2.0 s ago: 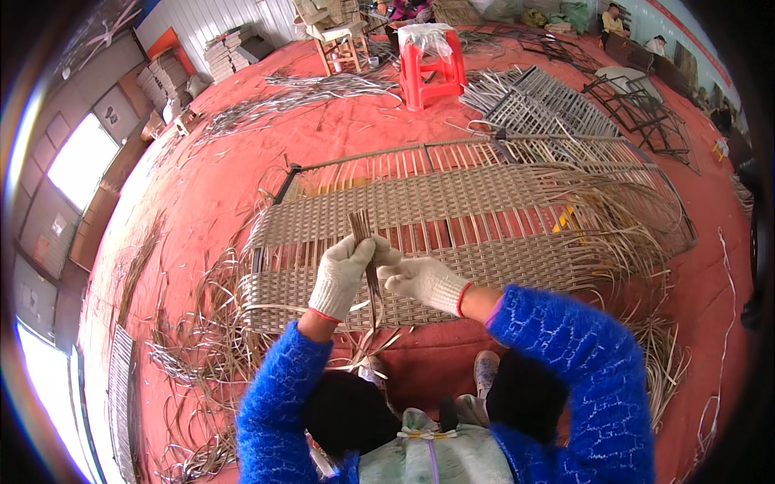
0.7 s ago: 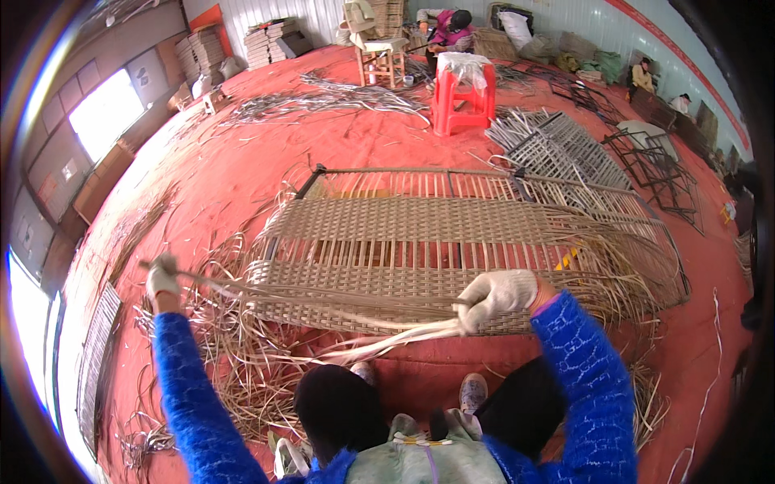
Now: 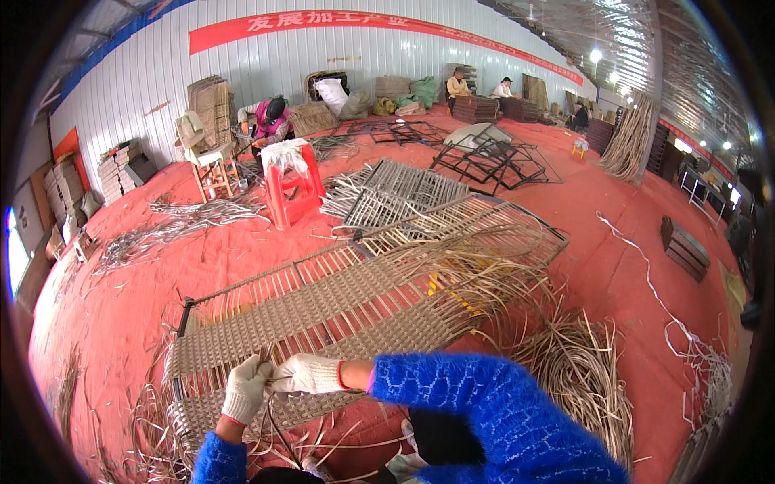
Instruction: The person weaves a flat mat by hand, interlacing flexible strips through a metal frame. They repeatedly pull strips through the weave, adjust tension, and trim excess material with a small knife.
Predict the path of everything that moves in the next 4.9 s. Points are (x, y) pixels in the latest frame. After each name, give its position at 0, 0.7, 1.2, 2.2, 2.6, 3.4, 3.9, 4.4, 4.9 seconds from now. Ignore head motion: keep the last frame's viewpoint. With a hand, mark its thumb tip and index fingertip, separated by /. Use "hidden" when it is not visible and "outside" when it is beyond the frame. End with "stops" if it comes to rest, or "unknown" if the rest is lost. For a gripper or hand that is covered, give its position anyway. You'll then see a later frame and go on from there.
bundle of brown flat weaving strips: (271, 411) (239, 408) (232, 424) (277, 394) (269, 402) (276, 392) (280, 395) (284, 402) (283, 404)
left hand: (269, 367)/(273, 367) (140, 403)/(140, 407) (99, 440)/(96, 439) (247, 384)/(244, 388) (212, 410)/(212, 415) (230, 418)/(231, 419) (237, 424)/(237, 424) (245, 430)/(246, 434) (249, 430)/(251, 431)
right hand: (274, 389)/(286, 394) (313, 404)/(327, 408) (353, 373)/(369, 373) (314, 388)/(327, 397) (328, 376)/(329, 380) (321, 344)/(327, 341) (324, 342)/(324, 359) (318, 364)/(321, 376) (318, 367)/(320, 374)

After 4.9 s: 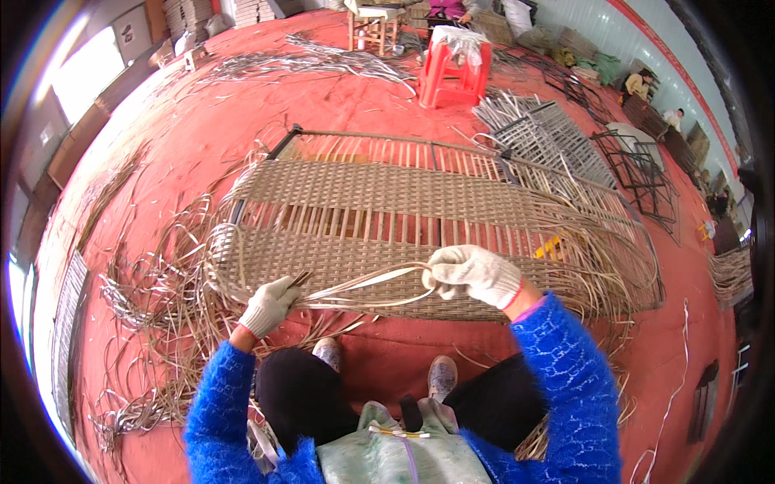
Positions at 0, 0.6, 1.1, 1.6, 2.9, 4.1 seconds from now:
bundle of brown flat weaving strips: (357, 284) (350, 250) (332, 207) (329, 213) (317, 246) (303, 249)
left hand: (297, 290)/(296, 291) (290, 250)/(285, 247) (403, 238)/(400, 235) (385, 229)/(389, 238) (371, 259)/(374, 259) (368, 253)/(369, 255)
right hand: (435, 270)/(428, 278) (445, 240)/(439, 249) (416, 215)/(405, 225) (388, 222)/(389, 227) (385, 257)/(391, 248) (383, 254)/(389, 245)

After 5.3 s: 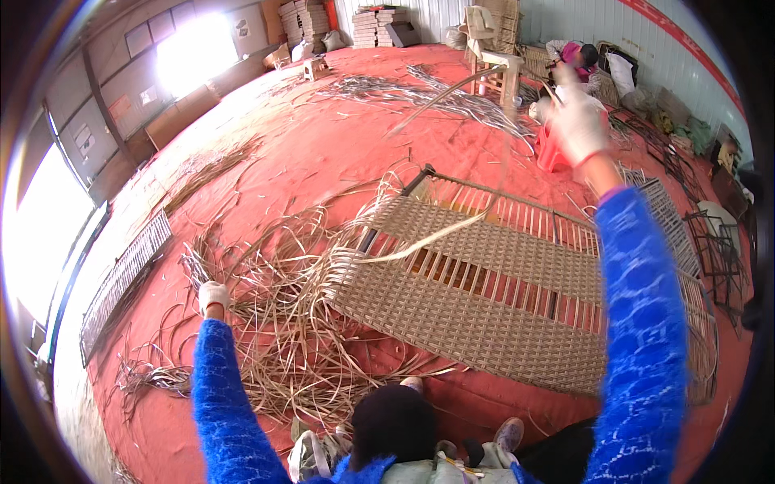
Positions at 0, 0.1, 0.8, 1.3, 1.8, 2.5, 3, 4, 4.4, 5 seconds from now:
bundle of brown flat weaving strips: (230, 302) (233, 303) (248, 290) (240, 307) (293, 282) (347, 262) (354, 262) (361, 272) (361, 273) (372, 266)
single tan weaving strip: (466, 82) (446, 93) (409, 147) stops
left hand: (216, 293)/(213, 294) (225, 290)/(223, 290) (241, 262)/(244, 265) (199, 260)/(197, 262) (290, 274)/(294, 269) (344, 271)/(356, 266) (347, 270)/(354, 272) (344, 267)/(349, 269) (345, 267)/(352, 268) (348, 266)/(354, 264)
right hand: (551, 120)/(561, 85) (518, 133)/(528, 92) (444, 370)/(431, 349) (439, 373)/(437, 351) (377, 306)/(380, 297) (363, 269)/(365, 257) (363, 267)/(360, 256) (383, 270)/(385, 270) (384, 266)/(385, 265) (400, 273)/(400, 271)

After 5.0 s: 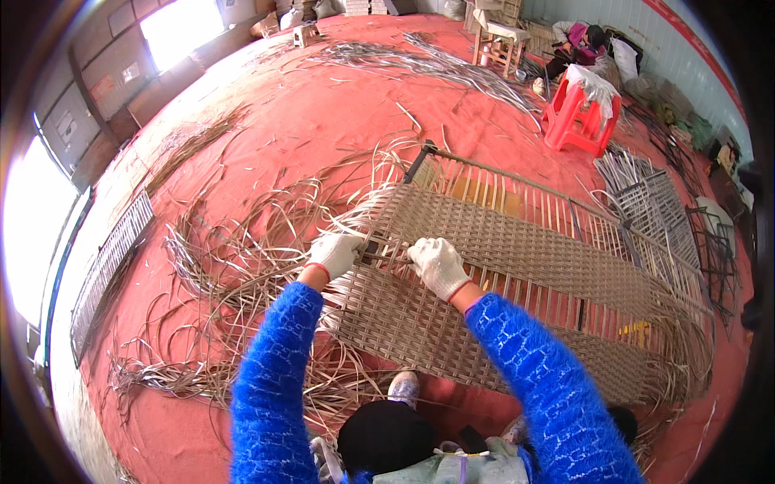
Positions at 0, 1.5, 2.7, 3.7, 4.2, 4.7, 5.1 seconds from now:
bundle of brown flat weaving strips: (383, 252) (366, 249) (377, 250) (392, 258) (395, 258) (387, 256) (383, 246)
left hand: (355, 252)/(360, 249) (337, 250)/(339, 247) (334, 244)/(338, 246) (346, 251)/(347, 247) (350, 253)/(353, 251) (356, 255)/(363, 252) (336, 246)/(341, 245)
right hand: (416, 260)/(416, 259) (390, 263)/(394, 251) (415, 267)/(419, 263) (441, 273)/(441, 272) (442, 279)/(435, 272) (424, 278)/(430, 277) (412, 267)/(414, 248)

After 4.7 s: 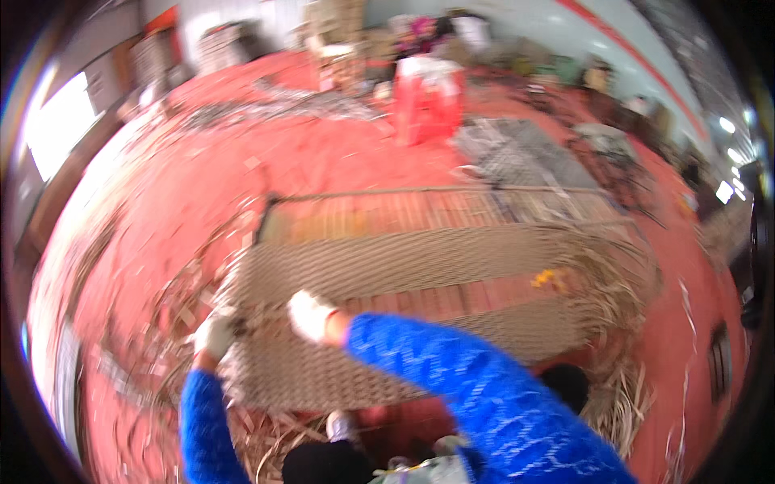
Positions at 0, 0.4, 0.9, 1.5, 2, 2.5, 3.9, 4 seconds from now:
bundle of brown flat weaving strips: (264, 318) (258, 310) (261, 310) (270, 309) (276, 314) stops
left hand: (237, 328)/(243, 322) (221, 325)/(225, 322) (222, 322)/(226, 320) (223, 322)/(226, 322) (232, 322)/(234, 317) stops
right hand: (305, 325)/(311, 321) (290, 319)/(285, 302) (302, 309)/(303, 299) (316, 317)/(318, 313) (324, 308)/(327, 305) (332, 311)/(329, 305) (336, 310)/(333, 309) (340, 308)/(334, 306)

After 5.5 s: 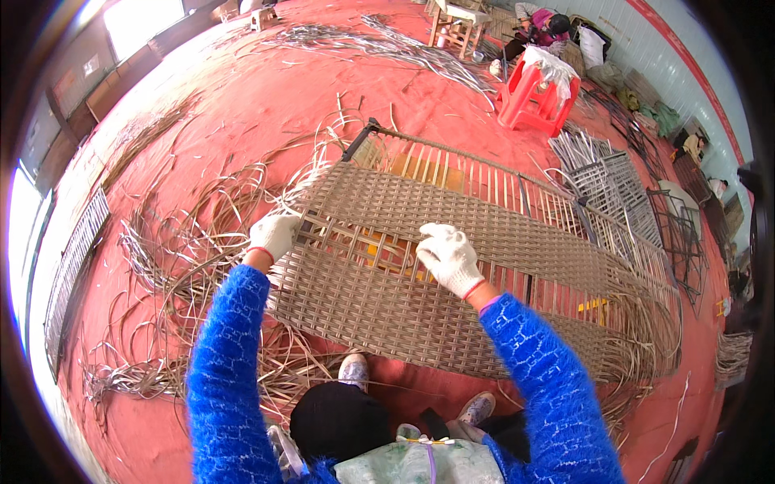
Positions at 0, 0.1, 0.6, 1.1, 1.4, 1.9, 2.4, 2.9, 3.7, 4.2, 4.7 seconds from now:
right hand: (419, 253)/(422, 251) (415, 258)/(417, 253) (405, 245)/(406, 222) (401, 245)/(402, 227) (404, 249)/(404, 234) (411, 245)/(415, 242) (417, 250)/(422, 251) (418, 254)/(423, 253) (440, 255)/(441, 257) (442, 251)/(442, 255) (431, 252)/(431, 255)

